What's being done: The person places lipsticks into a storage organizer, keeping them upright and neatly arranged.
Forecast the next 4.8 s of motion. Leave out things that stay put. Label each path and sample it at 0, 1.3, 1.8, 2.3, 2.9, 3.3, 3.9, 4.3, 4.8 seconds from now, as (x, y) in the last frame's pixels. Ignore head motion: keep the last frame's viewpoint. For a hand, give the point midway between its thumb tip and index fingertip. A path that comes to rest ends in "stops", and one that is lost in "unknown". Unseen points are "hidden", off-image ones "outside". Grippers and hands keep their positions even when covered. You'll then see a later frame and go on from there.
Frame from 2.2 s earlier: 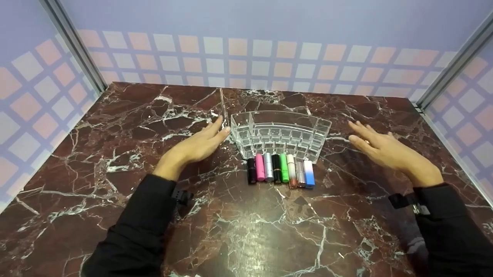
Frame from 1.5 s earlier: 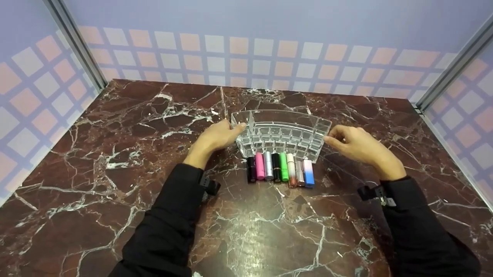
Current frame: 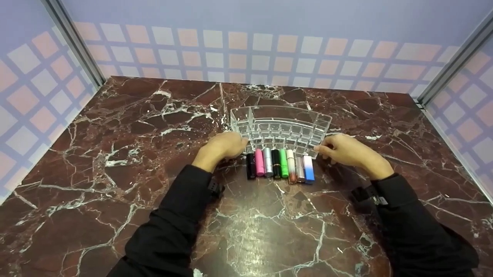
blue and pink gradient lipstick: (309, 168) (309, 168) (309, 170) (312, 173) (314, 174) (319, 167) (306, 134) (298, 132) (292, 137)
left hand: (241, 142) (242, 141) (241, 141) (241, 141) (241, 142) (239, 140) (274, 120) (286, 125) (285, 136)
right hand: (316, 150) (307, 155) (309, 161) (309, 163) (312, 166) (317, 162) (309, 134) (302, 132) (295, 138)

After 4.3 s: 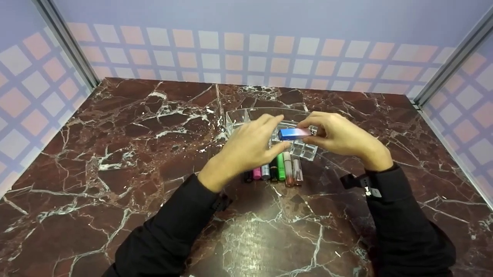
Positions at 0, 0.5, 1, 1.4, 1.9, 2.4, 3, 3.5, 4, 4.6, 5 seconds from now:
blue and pink gradient lipstick: (295, 134) (289, 140) (287, 133) (288, 127) (288, 130) (289, 136) (294, 144) (294, 147) (294, 150) (292, 151) (289, 151)
left hand: (282, 127) (282, 139) (278, 134) (278, 129) (279, 134) (280, 147) (285, 159) (287, 162) (291, 164) (287, 164) (284, 164)
right hand: (299, 134) (292, 140) (292, 130) (294, 129) (294, 127) (294, 127) (293, 130) (291, 133) (290, 135) stops

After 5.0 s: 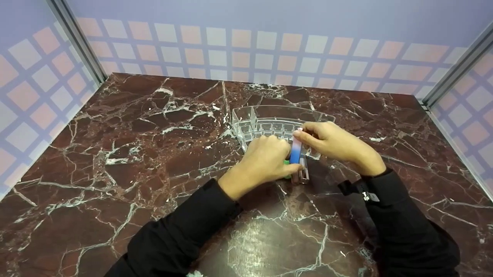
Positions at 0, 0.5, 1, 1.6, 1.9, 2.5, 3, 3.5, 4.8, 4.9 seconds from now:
blue and pink gradient lipstick: (296, 149) (296, 148) (298, 146) (313, 125) (322, 123) (323, 127) (325, 130) (324, 133) stops
left hand: (290, 163) (290, 161) (291, 161) (267, 140) (250, 133) (241, 135) stops
right hand: (295, 136) (290, 132) (291, 127) (312, 107) (318, 107) (320, 114) (323, 118) stops

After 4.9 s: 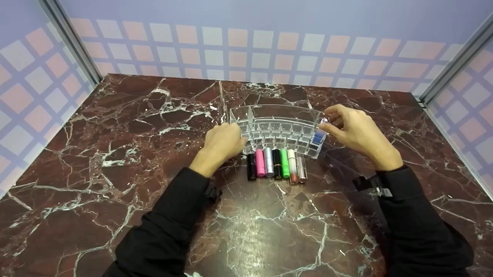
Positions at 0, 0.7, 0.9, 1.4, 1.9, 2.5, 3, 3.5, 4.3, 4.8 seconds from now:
left hand: (239, 138) (239, 138) (239, 138) (239, 138) (239, 138) (237, 138) (240, 139) (244, 146) (243, 150) (241, 152)
right hand: (319, 118) (322, 126) (321, 137) (319, 149) stops

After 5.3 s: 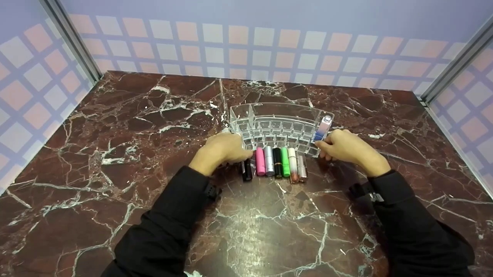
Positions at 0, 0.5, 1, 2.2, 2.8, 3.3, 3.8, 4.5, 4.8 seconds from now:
black lipstick: (246, 168) (246, 168) (246, 168) (259, 159) (266, 147) (276, 139) (287, 137) (285, 141) (289, 135)
left hand: (240, 151) (240, 151) (240, 150) (250, 141) (255, 132) (264, 127) (278, 124) stops
right hand: (316, 148) (316, 148) (316, 148) (316, 148) (318, 142) (299, 136) (289, 149) (291, 148) (292, 143)

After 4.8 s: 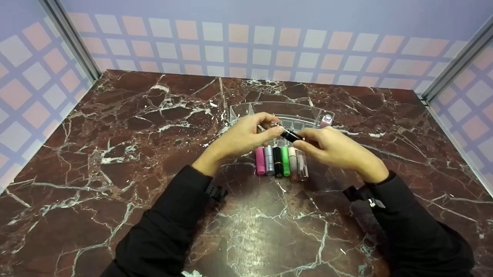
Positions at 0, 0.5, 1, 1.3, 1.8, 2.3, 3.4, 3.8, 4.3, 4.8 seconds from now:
black lipstick: (289, 135) (286, 134) (284, 139) (283, 140) (282, 140) (278, 127) (249, 114) (246, 119) (245, 123) (246, 125)
left hand: (278, 126) (278, 120) (280, 120) (282, 121) (281, 120) (275, 108) (248, 98) (247, 101) (246, 106) (246, 110)
right hand: (292, 143) (290, 146) (287, 153) (287, 155) (286, 155) (286, 147) (309, 146) stops

